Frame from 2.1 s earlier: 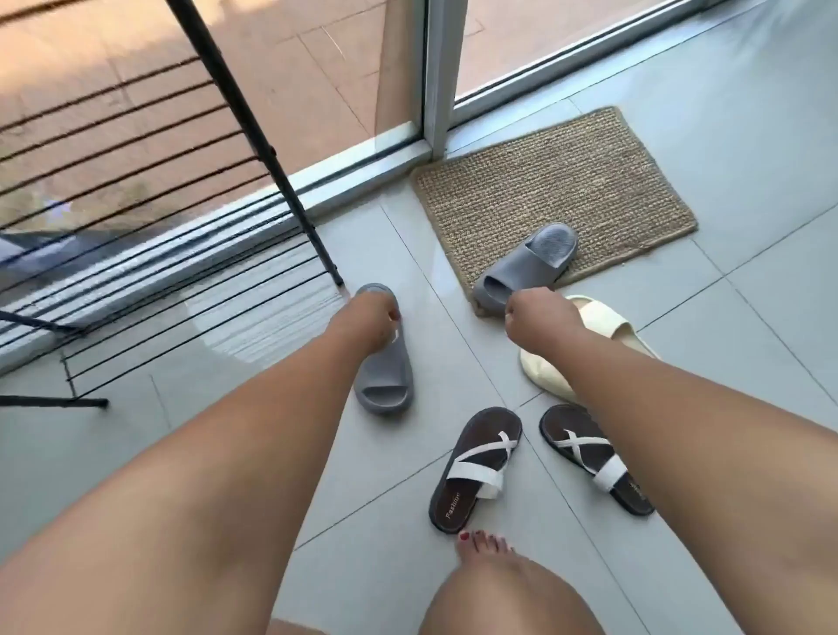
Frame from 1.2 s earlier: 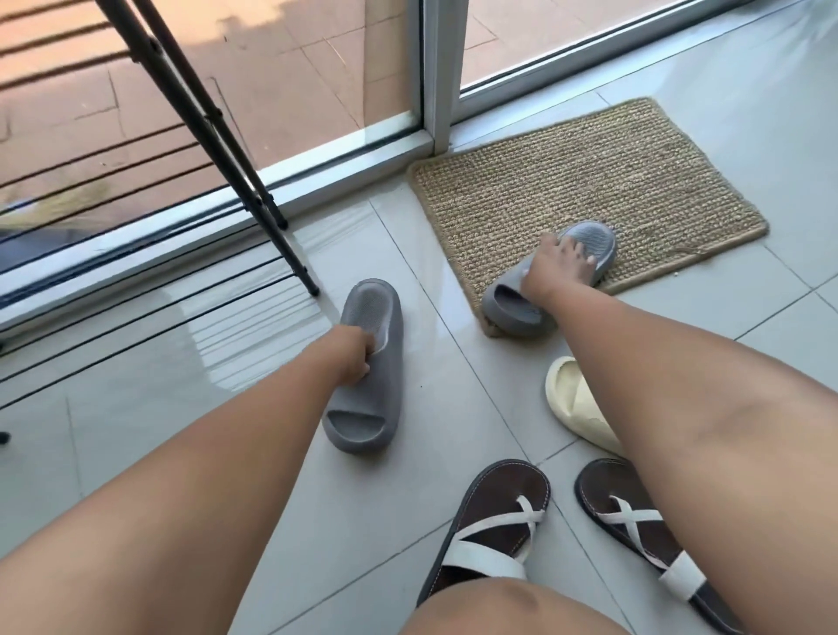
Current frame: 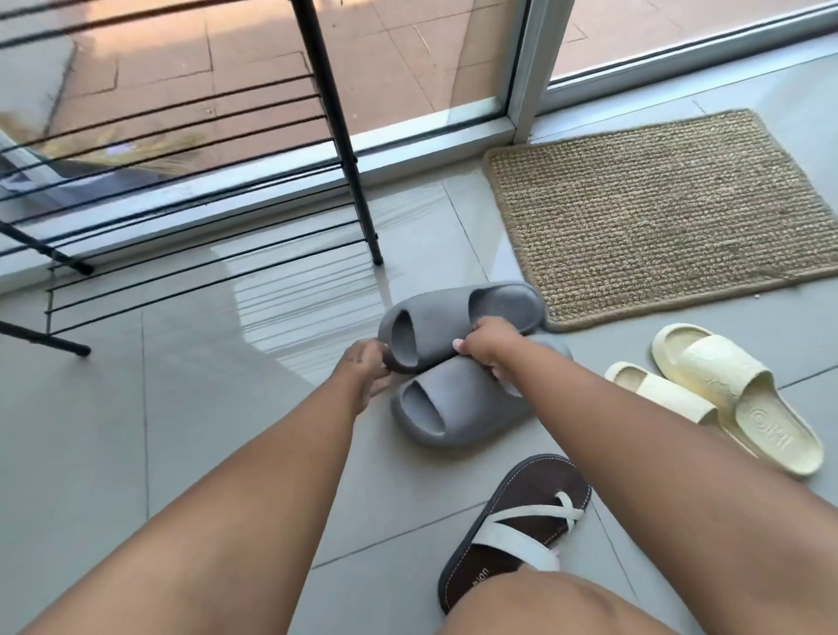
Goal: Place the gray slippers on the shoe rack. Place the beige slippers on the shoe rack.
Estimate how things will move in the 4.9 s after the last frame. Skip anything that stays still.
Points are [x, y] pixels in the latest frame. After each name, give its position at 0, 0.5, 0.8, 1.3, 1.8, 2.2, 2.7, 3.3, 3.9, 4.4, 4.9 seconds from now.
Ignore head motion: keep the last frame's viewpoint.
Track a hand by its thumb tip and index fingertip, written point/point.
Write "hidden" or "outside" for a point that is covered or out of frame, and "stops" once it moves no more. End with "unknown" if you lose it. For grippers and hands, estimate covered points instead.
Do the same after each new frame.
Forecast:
gray slipper: [456, 322] [495, 366] [492, 367] [481, 361] [382, 268] [35, 55] outside outside outside outside outside
gray slipper: [474, 393] [419, 354] [415, 353] [399, 358] [231, 276] outside outside outside outside outside outside
left hand: [390, 359]/[401, 349] [415, 355]/[393, 332] [389, 382]/[365, 366] [380, 391]/[376, 385] [180, 376]/[192, 332] outside outside outside outside [226, 220]/[225, 181] [555, 349]/[532, 328]
right hand: [453, 343]/[465, 339] [476, 347]/[468, 345] [493, 374]/[525, 389] [478, 397]/[485, 389] [393, 359]/[401, 321] [89, 183]/[81, 160] outside outside outside [353, 152]/[344, 148] [710, 306]/[702, 299]

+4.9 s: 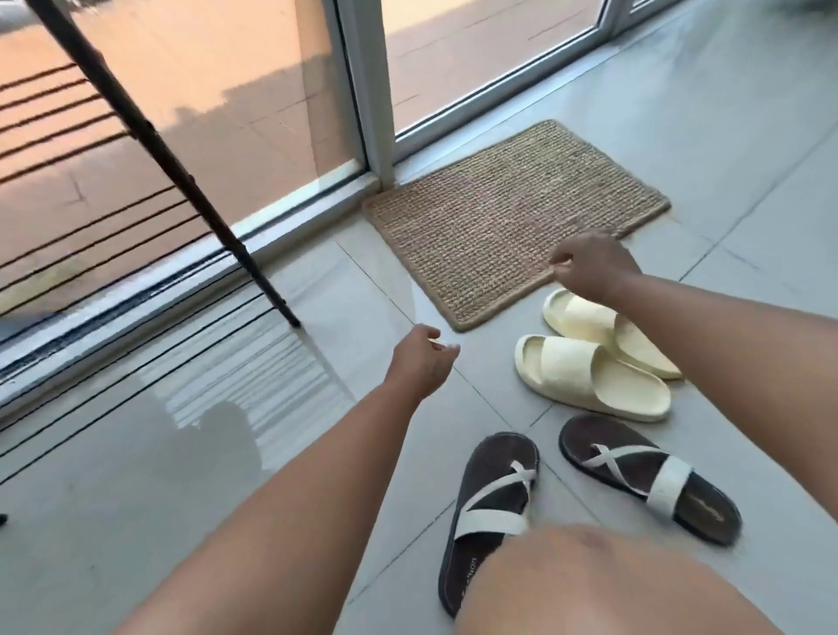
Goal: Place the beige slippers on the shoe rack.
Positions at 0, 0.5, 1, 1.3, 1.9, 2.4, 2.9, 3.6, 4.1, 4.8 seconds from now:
beige slipper: [613, 333] [603, 320] [526, 333] [452, 327] [400, 367] [379, 372] [216, 335] outside outside outside
beige slipper: [592, 377] [592, 377] [547, 402] [452, 392] [334, 393] [324, 409] [68, 417] outside outside outside
left hand: [456, 343]/[437, 333] [531, 355]/[509, 354] [558, 406]/[492, 366] [452, 385]/[410, 360] [358, 416]/[329, 430] [332, 453]/[331, 445] [80, 493]/[64, 468] outside outside outside
right hand: [554, 270]/[550, 267] [594, 327]/[609, 328] [523, 351]/[533, 355] [456, 334]/[467, 346] [408, 396]/[429, 393] [407, 413]/[407, 393] [276, 394]/[270, 362] outside outside [76, 212]/[81, 160]

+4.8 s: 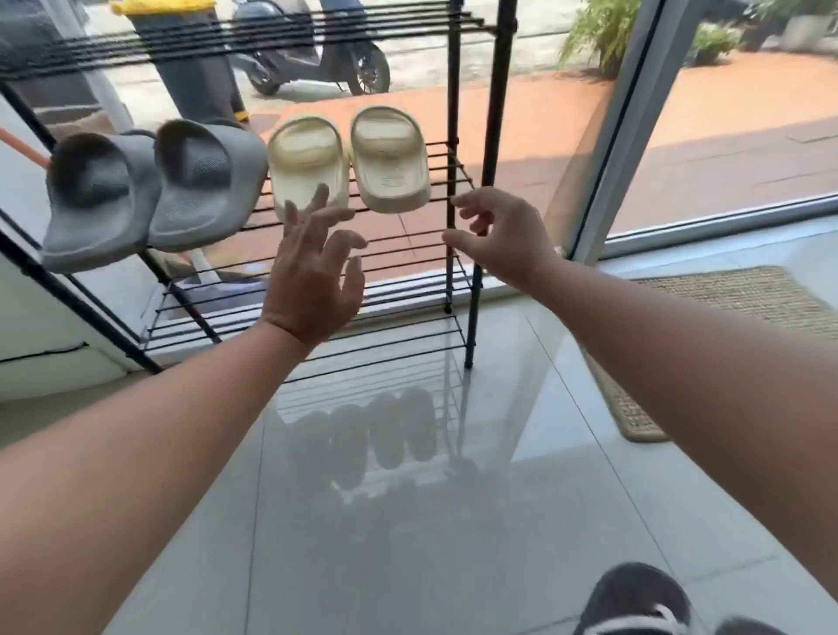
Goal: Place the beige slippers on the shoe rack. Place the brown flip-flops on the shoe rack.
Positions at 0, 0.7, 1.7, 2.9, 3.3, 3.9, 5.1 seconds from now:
brown flip-flop with white straps: [634, 608] outside [599, 543] [537, 497] [493, 468] [317, 340] [163, 323]
brown flip-flop with white straps: [752, 627] [752, 627] outside [626, 507] [586, 482] [387, 356] [223, 310]
left hand: [347, 260]/[354, 249] outside/[611, 578] [595, 528]/[579, 514] [535, 535]/[523, 546] [477, 495]/[471, 494] [300, 361]/[294, 357] [195, 379]/[185, 361]
right hand: [445, 237]/[457, 205] [760, 598]/[744, 570] outside/[760, 631] [612, 552]/[632, 557] [594, 530]/[604, 522] [442, 390]/[444, 378] [256, 361]/[267, 333]

